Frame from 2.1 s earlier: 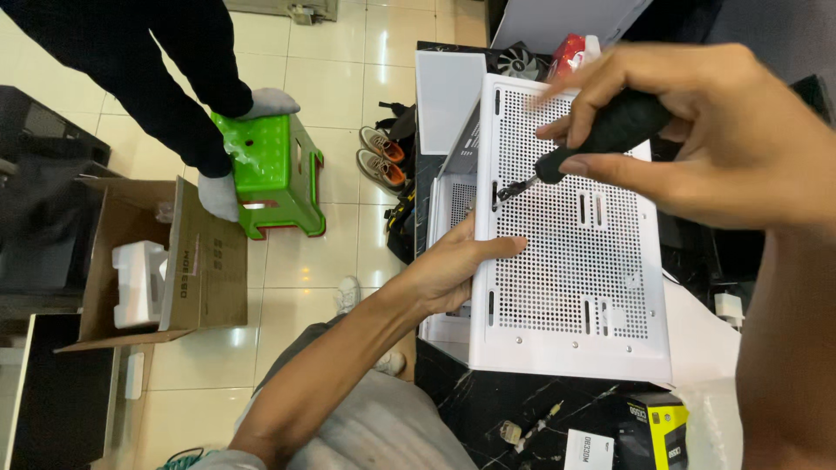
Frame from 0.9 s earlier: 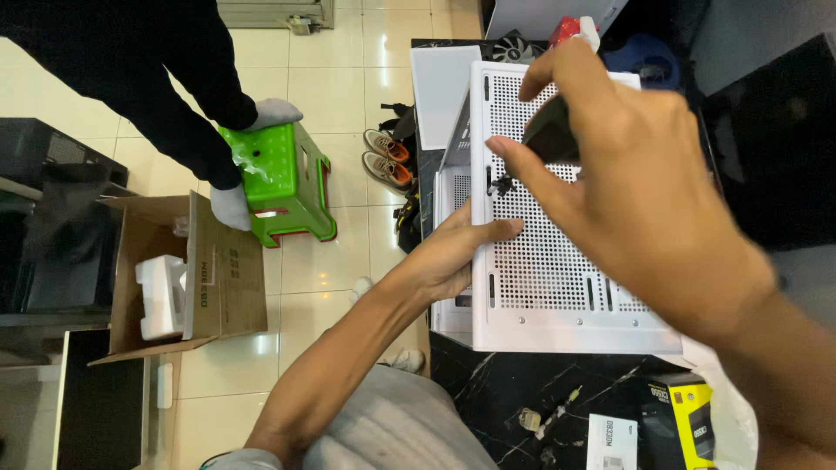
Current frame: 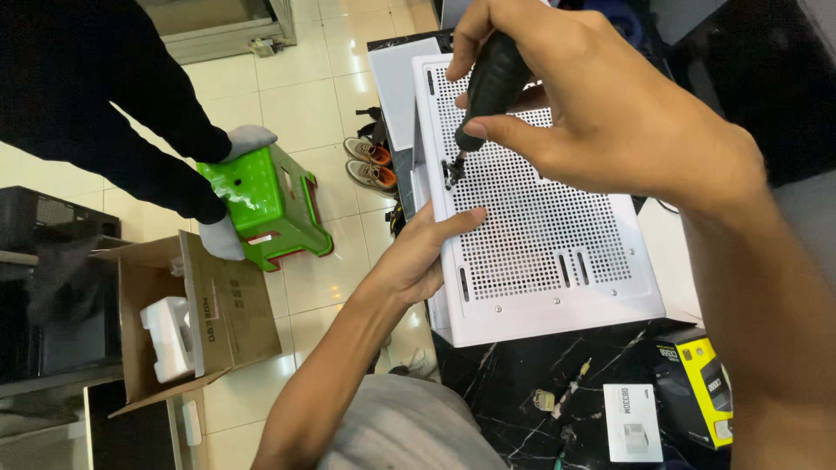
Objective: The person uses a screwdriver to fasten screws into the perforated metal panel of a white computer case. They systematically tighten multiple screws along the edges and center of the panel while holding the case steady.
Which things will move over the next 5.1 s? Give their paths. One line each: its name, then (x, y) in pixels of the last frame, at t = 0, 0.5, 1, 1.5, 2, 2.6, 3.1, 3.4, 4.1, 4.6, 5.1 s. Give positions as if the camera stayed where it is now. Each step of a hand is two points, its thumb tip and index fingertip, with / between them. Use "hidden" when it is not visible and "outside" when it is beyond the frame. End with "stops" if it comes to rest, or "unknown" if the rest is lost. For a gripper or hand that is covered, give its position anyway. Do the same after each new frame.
dark green-handled screwdriver: (486, 98) (500, 94) (509, 103) (615, 132) (618, 143) (626, 201) (618, 204) (612, 194) (651, 224) (698, 268) (693, 277)
small black screw: hidden hidden hidden hidden hidden hidden (459, 149) (458, 132) (491, 156) (536, 196) (545, 213)
left hand: (484, 212)/(489, 187) (484, 210)/(488, 188) (481, 210)/(488, 190) (461, 216)/(457, 198) (489, 178)/(491, 141) (491, 176)/(496, 175) (451, 142)/(450, 119) (447, 135)/(451, 133) (483, 154)/(494, 152) (531, 196)/(540, 186) (541, 219)/(554, 202)
right hand: (470, 129)/(463, 68) (471, 120)/(485, 58) (475, 139)/(483, 65) (585, 138)/(655, 81) (625, 147)/(712, 108) (647, 214)/(718, 178) (642, 235)/(730, 232) (635, 222)/(724, 224) (680, 263)/(767, 269) (752, 304)/(829, 315) (744, 314)/(813, 325)

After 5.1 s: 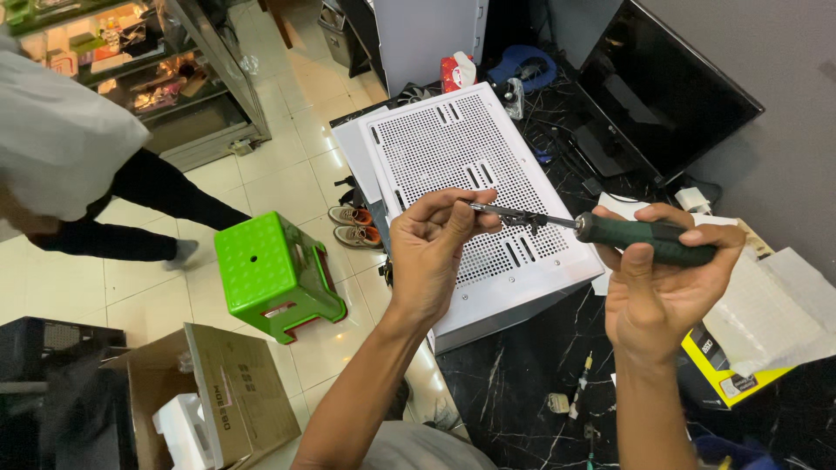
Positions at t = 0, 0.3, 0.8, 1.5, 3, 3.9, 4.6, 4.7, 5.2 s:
dark green-handled screwdriver: (598, 228) (603, 233) (599, 233) (626, 191) (589, 190) (583, 192) (554, 192) (555, 197) (556, 200)
small black screw: (472, 205) (478, 209) (479, 210) (486, 206) (508, 247) stops
left hand: (468, 209)/(477, 196) (476, 212)/(485, 201) (487, 218)/(495, 203) (367, 228)/(355, 210) (444, 280)/(463, 250) (441, 283)/(459, 252) (443, 278)/(465, 254) stops
right hand: (638, 244)/(691, 240) (644, 249)/(699, 246) (644, 248)/(682, 241) (679, 183)/(728, 157) (577, 187)/(628, 130) (570, 199)/(604, 148) (544, 213)/(542, 176) (550, 217)/(533, 168) (552, 214)/(534, 176)

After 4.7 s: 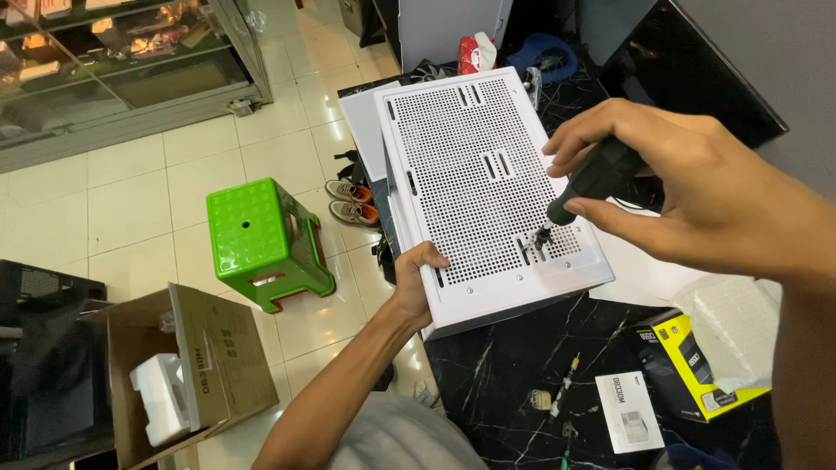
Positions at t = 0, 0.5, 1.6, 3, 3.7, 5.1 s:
dark green-handled screwdriver: (580, 193) (579, 197) (561, 196) (558, 197) (555, 207) (547, 202)
small black screw: (529, 248) (524, 244) (490, 247) (498, 249) (489, 255) (484, 249)
left hand: (442, 263)/(465, 246) (442, 263)/(468, 245) (436, 260)/(453, 244) (432, 265)/(451, 256) stops
right hand: (571, 214)/(561, 160) (573, 211)/(558, 169) (551, 168)/(585, 144) (537, 191)/(573, 166) (526, 201)/(562, 167) (524, 212)/(551, 179)

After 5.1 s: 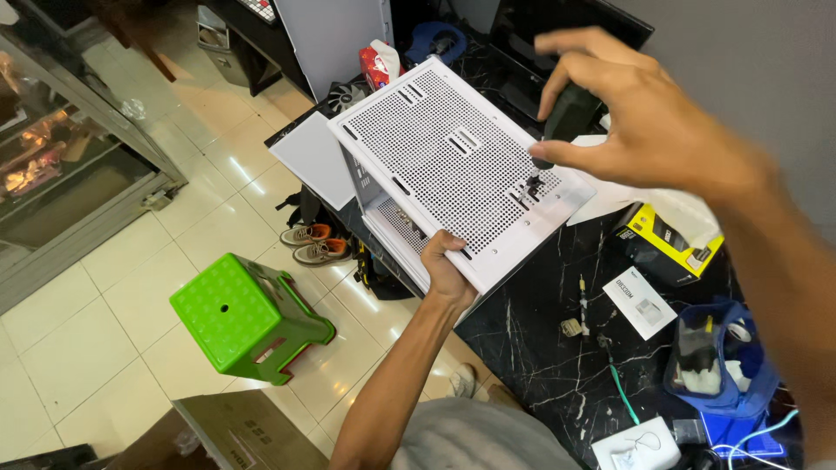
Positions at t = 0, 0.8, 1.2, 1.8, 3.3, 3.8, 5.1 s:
dark green-handled screwdriver: (556, 136) (577, 136) (569, 137) (573, 138) (556, 139) (561, 130) (593, 133)
left hand: (460, 247)/(463, 234) (460, 250)/(467, 237) (459, 245)/(464, 234) (459, 246)/(468, 227) (462, 244)/(471, 222) (463, 240)/(470, 227) (456, 236)/(434, 233)
right hand: (540, 153)/(553, 116) (550, 118)/(597, 95) (541, 109)/(591, 83) (555, 163)/(567, 120) (539, 157)/(544, 116) (542, 139)/(557, 94) (584, 143)/(617, 90)

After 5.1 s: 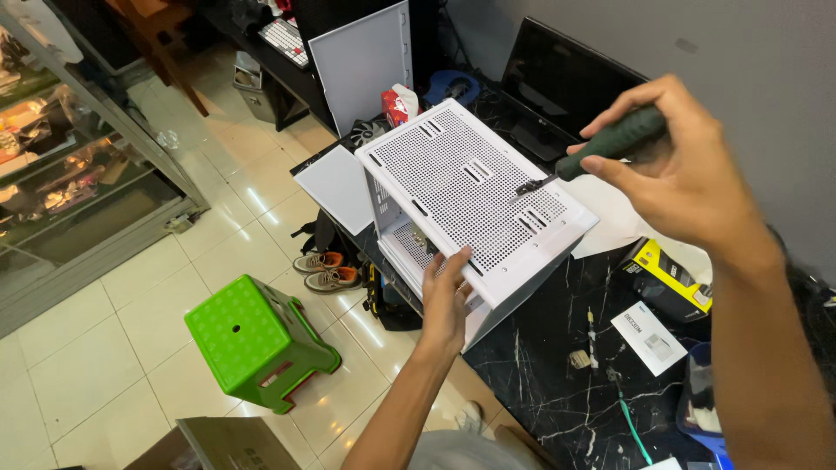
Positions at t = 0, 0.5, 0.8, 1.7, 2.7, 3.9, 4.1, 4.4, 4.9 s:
dark green-handled screwdriver: (590, 155) (524, 210) (522, 222) (603, 160) (590, 127) (562, 91) (545, 88) (526, 87) (518, 97)
small black screw: hidden hidden hidden (479, 175) (469, 151) (469, 144) (479, 153) stops
left hand: (469, 249)/(447, 250) (462, 250)/(461, 234) (465, 244)/(466, 243) (472, 159)/(472, 151) (465, 150)/(469, 145) (389, 155)/(388, 143) (376, 217)/(376, 216) (411, 215)/(406, 213) (431, 223)/(426, 214)
right hand: (583, 164)/(609, 120) (522, 221)/(552, 176) (518, 231)/(538, 192) (618, 156)/(667, 144) (602, 130)/(655, 109) (586, 72)/(609, 37) (561, 67)/(563, 34) (524, 84)/(535, 37) (513, 101)/(519, 53)

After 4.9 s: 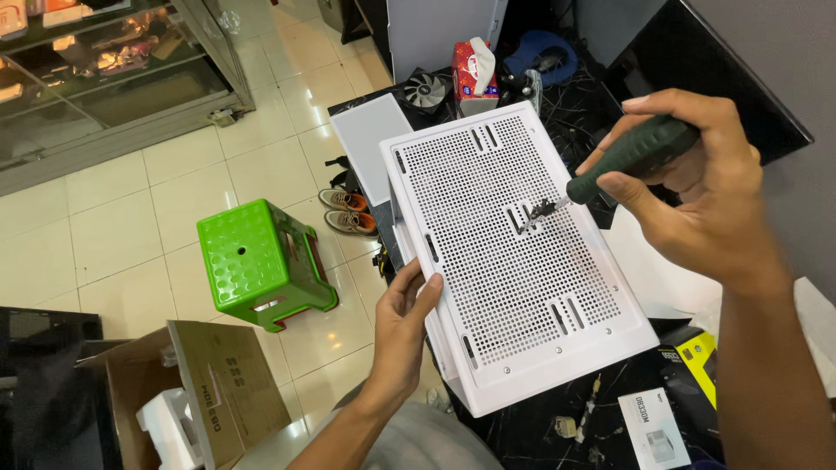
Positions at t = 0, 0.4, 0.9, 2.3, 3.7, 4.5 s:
dark green-handled screwdriver: (607, 174) (605, 174) (582, 182) (567, 184) (574, 175) (573, 173)
left hand: (435, 276)/(438, 252) (439, 257)/(476, 259) (441, 255)/(473, 246) (445, 267)/(470, 249) stops
right hand: (598, 174)/(637, 110) (595, 178)/(630, 113) (574, 200)/(591, 140) (549, 211)/(551, 147) (569, 189)/(580, 149) (534, 192)/(559, 138)

